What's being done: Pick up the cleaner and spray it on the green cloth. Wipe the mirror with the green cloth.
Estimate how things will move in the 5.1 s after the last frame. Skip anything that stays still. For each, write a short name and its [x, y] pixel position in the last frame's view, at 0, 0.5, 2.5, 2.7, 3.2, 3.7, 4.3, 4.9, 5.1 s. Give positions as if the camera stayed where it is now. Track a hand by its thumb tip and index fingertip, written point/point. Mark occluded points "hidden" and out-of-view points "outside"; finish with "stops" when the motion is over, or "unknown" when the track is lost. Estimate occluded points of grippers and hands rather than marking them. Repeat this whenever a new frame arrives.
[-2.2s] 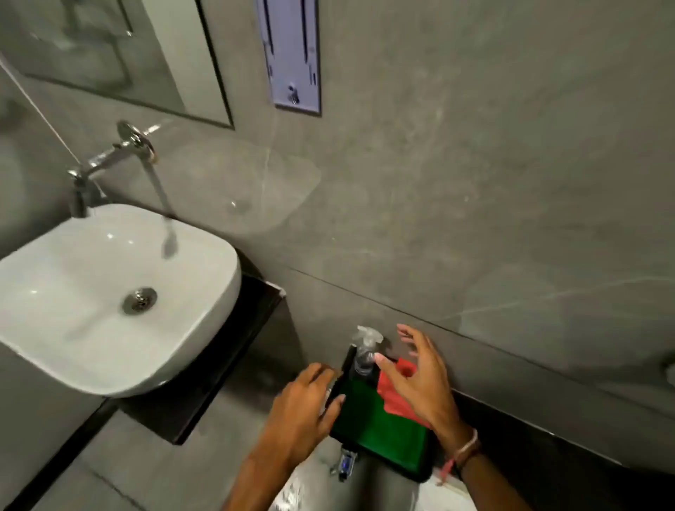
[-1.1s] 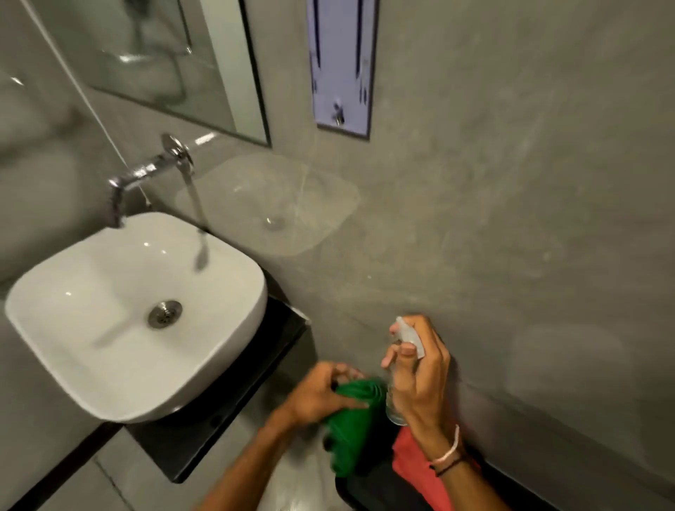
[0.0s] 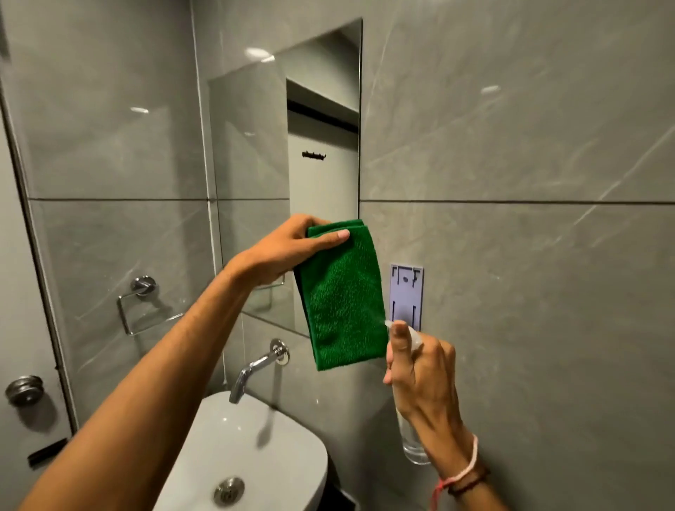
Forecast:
clear spray bottle: [407, 395] outside hidden hidden hidden hidden hidden hidden hidden
green cloth: [341, 295] [364, 364] [259, 150] [345, 72] [241, 113] [254, 271] [357, 80] [276, 310] [332, 295]
left hand: [348, 232]/[347, 251] [371, 307]/[365, 324] [244, 111]/[271, 124] [361, 57]/[341, 19] [245, 93]/[221, 86] [247, 264]/[232, 268] [365, 87]/[366, 50] [267, 302]/[253, 302] [328, 288]/[312, 284]
right hand: [403, 324]/[392, 364] [444, 463]/[434, 477] [354, 149]/[367, 128] [377, 124]/[383, 88] [345, 132]/[361, 87] [341, 137]/[360, 87] [366, 139]/[378, 86] [364, 131]/[366, 83] [361, 134]/[368, 89]

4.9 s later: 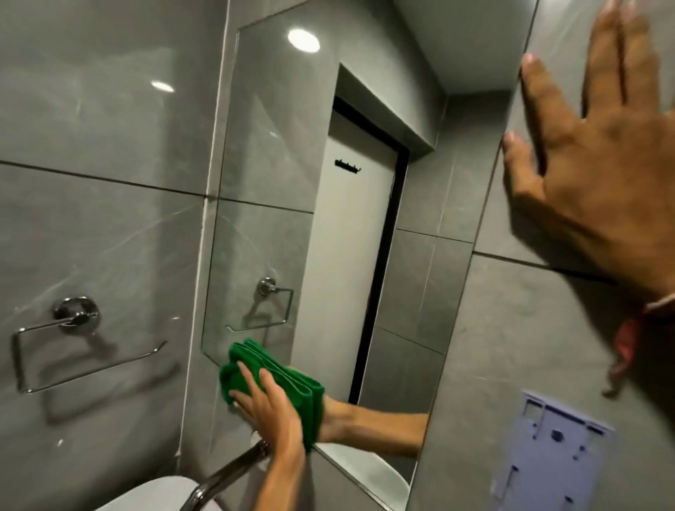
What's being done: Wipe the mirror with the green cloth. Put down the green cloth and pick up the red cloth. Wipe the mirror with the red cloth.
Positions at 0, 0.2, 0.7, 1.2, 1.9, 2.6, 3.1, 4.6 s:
green cloth: [271, 390] [380, 410] outside hidden hidden outside outside hidden
left hand: [261, 372]/[239, 365] [372, 391]/[341, 371] outside outside outside outside outside outside
right hand: [510, 131]/[554, 32] [511, 134]/[546, 49] outside unknown

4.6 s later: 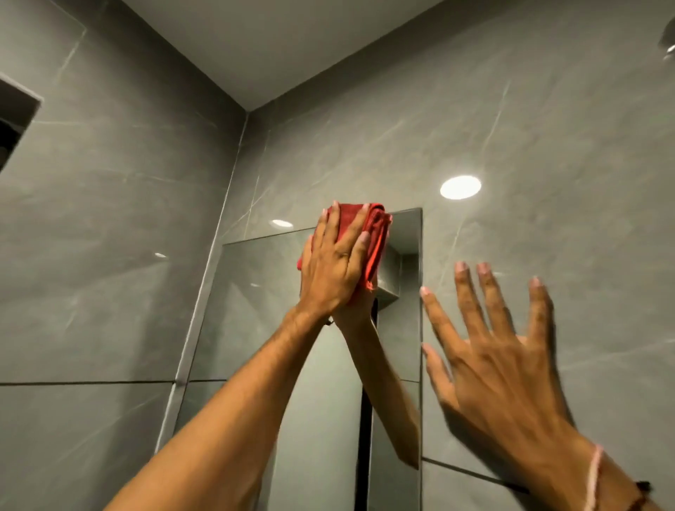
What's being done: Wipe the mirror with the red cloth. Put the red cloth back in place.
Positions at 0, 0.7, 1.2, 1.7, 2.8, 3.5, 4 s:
red cloth: [348, 244] [285, 297] [261, 329] outside outside outside hidden
left hand: [362, 236]/[360, 205] [291, 285]/[280, 260] [262, 333]/[257, 305] outside outside outside unknown
right hand: [428, 354]/[440, 289] [329, 336]/[330, 287] [429, 367]/[432, 299] [419, 364]/[424, 299] [476, 409]/[483, 325] outside unknown

